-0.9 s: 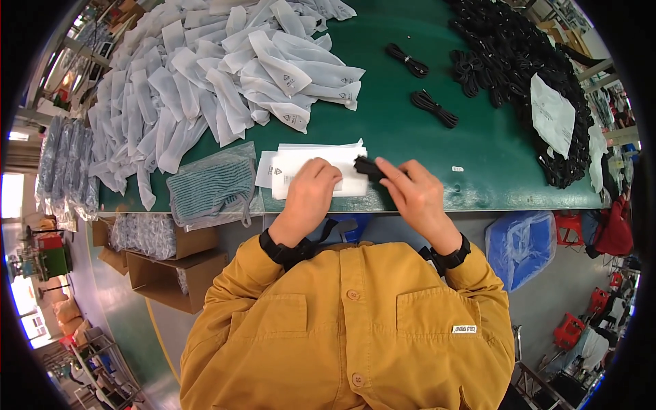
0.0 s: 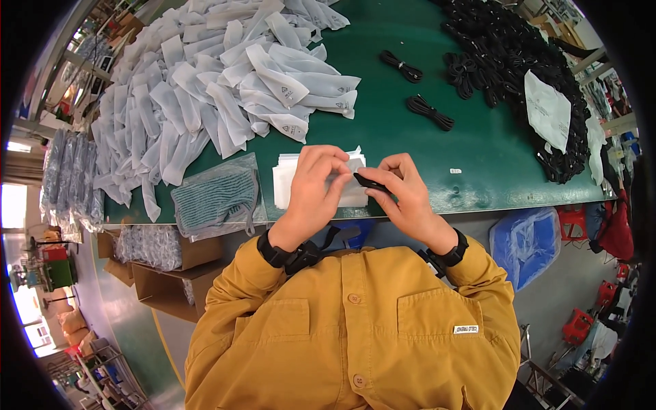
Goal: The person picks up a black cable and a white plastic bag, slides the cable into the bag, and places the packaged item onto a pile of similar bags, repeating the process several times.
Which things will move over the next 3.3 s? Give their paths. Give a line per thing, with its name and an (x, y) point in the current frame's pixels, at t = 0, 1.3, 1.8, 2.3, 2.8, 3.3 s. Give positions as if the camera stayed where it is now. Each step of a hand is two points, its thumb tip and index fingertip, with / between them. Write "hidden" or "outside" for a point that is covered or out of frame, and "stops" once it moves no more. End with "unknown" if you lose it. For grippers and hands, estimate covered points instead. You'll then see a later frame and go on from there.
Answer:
white plastic bag: (330, 174) (266, 104) stops
coiled black cable: (430, 113) (390, 178) (381, 190) (404, 171) (382, 185) (380, 179)
white plastic bag: hidden (322, 188) (320, 189) (320, 188) (322, 188) (328, 172)
right hand: (370, 189)/(369, 165) (396, 188)/(393, 167) (387, 197)/(380, 181) (407, 177)/(413, 163) (395, 199)/(397, 184) (380, 187)/(379, 169)

